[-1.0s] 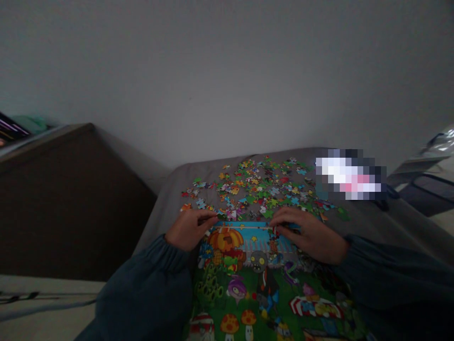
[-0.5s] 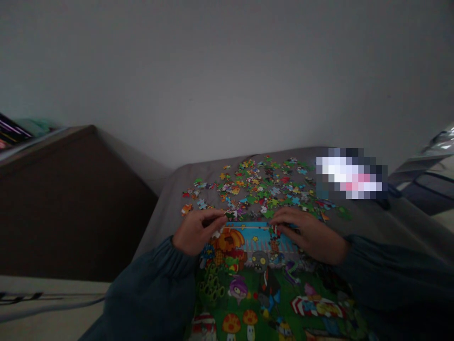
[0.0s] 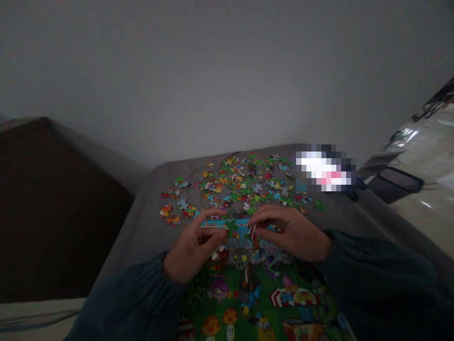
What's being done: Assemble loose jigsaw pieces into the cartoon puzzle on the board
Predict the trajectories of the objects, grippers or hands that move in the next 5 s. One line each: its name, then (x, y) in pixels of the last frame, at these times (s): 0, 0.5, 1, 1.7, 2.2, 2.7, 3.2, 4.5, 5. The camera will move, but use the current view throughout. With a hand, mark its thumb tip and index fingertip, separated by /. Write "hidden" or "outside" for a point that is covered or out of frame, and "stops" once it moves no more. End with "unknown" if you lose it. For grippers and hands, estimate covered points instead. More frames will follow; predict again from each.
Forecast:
green jigsaw piece: (231, 227) (240, 237) (236, 241) (237, 250) (241, 234) (239, 235) (237, 234) (240, 245) (239, 246)
green jigsaw piece with red and white stripes: (252, 232) (248, 239) (244, 241) (250, 244) (255, 230) (254, 230) (251, 232) (249, 242) (248, 244)
left hand: (231, 232)/(226, 215) (242, 245)/(240, 227) (246, 249)/(244, 236) (248, 259)/(250, 244) (238, 243)/(242, 224) (243, 245)/(240, 223) (243, 243)/(242, 223) (239, 251)/(247, 231) (237, 252)/(245, 234)
right hand: (255, 232)/(247, 226) (248, 245)/(243, 234) (245, 246)/(252, 248) (247, 255)/(238, 247) (249, 235)/(246, 231) (250, 235)/(247, 230) (246, 240)/(242, 235) (245, 248)/(247, 245) (244, 252)/(248, 247)

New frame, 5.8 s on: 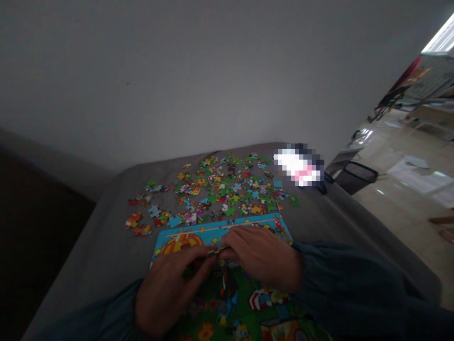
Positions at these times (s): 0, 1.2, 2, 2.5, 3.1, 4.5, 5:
green jigsaw piece: (213, 251) (207, 254) (207, 259) stops
left hand: (213, 258)/(219, 258) (214, 260)/(215, 252) (214, 264)/(216, 258) (212, 264)/(215, 256) (209, 265)/(211, 254) (209, 264)/(210, 254) (210, 264)/(214, 258)
right hand: (219, 257)/(225, 251) (221, 256)/(219, 254) (222, 259)/(218, 256) (223, 272)/(216, 249) (282, 191)/(274, 184) (269, 190)/(266, 179) (253, 192)/(252, 177)

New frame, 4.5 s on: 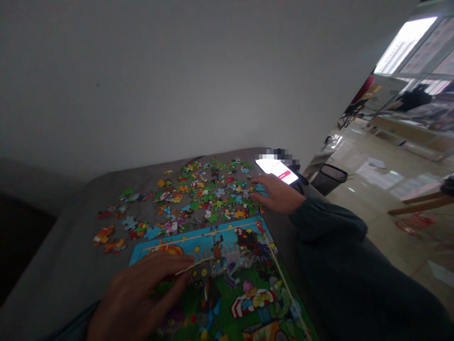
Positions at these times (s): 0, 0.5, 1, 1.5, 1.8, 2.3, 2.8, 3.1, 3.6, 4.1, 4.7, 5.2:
green jigsaw piece: (184, 270) (184, 273) (184, 271) (184, 272) (184, 271) (184, 271) (184, 270) (185, 272) (184, 264) (182, 260) (185, 266) (185, 268)
green jigsaw piece with red and white stripes: (204, 261) (202, 265) (204, 262) (203, 262) (203, 263) (203, 262) (203, 263) (204, 263) (202, 256) (199, 251) (202, 254) (202, 255)
left hand: (189, 277)/(191, 266) (190, 277)/(194, 270) (191, 276)/(195, 268) (191, 277)/(194, 269) (190, 279)/(191, 266) (191, 280)/(193, 266) (191, 277)/(194, 267) (190, 275)/(197, 270) (188, 268)/(191, 266) (186, 265)/(187, 263) (188, 269)/(190, 273) (188, 271)/(190, 272)
right hand: (251, 195)/(248, 184) (237, 197)/(236, 183) (235, 199)/(231, 185) (234, 201)/(230, 187) (241, 194)/(236, 183) (237, 204)/(235, 183) (232, 214)/(223, 204) (231, 221)/(228, 223) (228, 222)/(224, 224) stops

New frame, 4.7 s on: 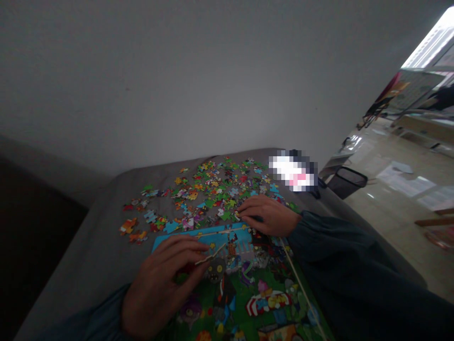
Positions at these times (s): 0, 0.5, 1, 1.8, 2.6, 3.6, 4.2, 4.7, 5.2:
green jigsaw piece: (204, 260) (203, 261) (203, 260) (203, 262) (168, 311) outside outside outside outside
green jigsaw piece with red and white stripes: (219, 249) (219, 250) (219, 251) (219, 258) (189, 303) outside outside outside outside
left hand: (206, 263)/(207, 266) (206, 264)/(208, 265) (207, 264)/(210, 264) (205, 264)/(208, 266) (169, 316)/(174, 316) outside outside outside outside

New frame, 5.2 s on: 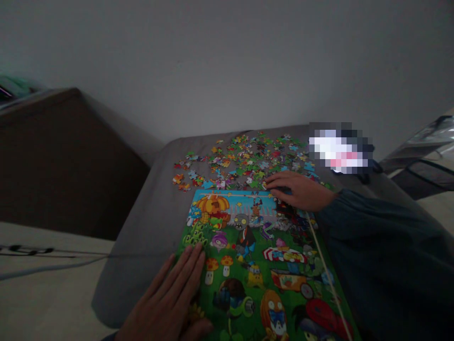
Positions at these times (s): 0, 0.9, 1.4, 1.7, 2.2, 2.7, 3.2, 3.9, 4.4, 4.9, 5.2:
pink and white jigsaw piece: hidden hidden (219, 184) (219, 184) (219, 184) (219, 181) (214, 170) (232, 198) (237, 202) (233, 201) (234, 199)
green and white jigsaw piece: hidden hidden hidden hidden hidden hidden hidden (251, 180) (251, 187) (244, 200) (244, 199)
left hand: (213, 319)/(211, 258) (203, 326)/(206, 265) (177, 254)/(186, 218) (238, 192)/(254, 175) (188, 156)/(194, 158) (219, 185)/(217, 179) (216, 169)/(212, 171) (237, 199)/(234, 200) (245, 198)/(243, 198) stops
right hand: (272, 192)/(265, 189) (272, 192)/(264, 190) (272, 192)/(264, 191) (272, 193)/(264, 191) (271, 190)/(263, 189) (271, 187)/(262, 184) (257, 185)/(251, 174) (258, 182)/(256, 182) (262, 189)/(256, 190) (257, 202)/(248, 203) (255, 207)/(250, 204)

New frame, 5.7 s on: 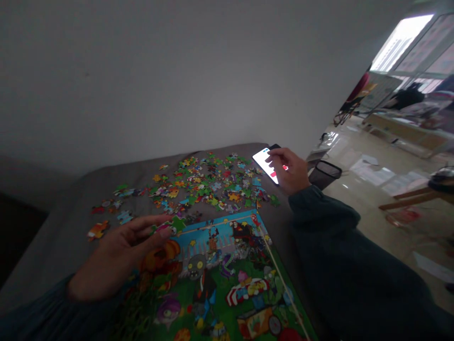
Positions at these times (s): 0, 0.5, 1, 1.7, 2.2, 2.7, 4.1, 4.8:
pink and white jigsaw piece: (165, 227) (169, 231) (174, 240) (187, 261) (195, 284) (197, 283) (193, 277) (190, 259)
green and white jigsaw piece: (178, 224) (181, 228) (187, 234) (199, 257) (208, 287) (212, 285) (208, 279) (200, 249)
left hand: (171, 231)/(172, 220) (177, 234)/(173, 235) (181, 239)/(178, 226) (191, 265)/(197, 244) (199, 293)/(209, 276) (196, 289)/(213, 273) (196, 278)/(207, 274) (194, 256)/(194, 240)
right hand: (273, 158)/(267, 155) (276, 159)/(269, 156) (277, 157)/(270, 156) (274, 160)/(267, 158) (262, 170)/(255, 168) (259, 172)/(253, 172) (257, 175)/(250, 173) (256, 176)/(248, 176)

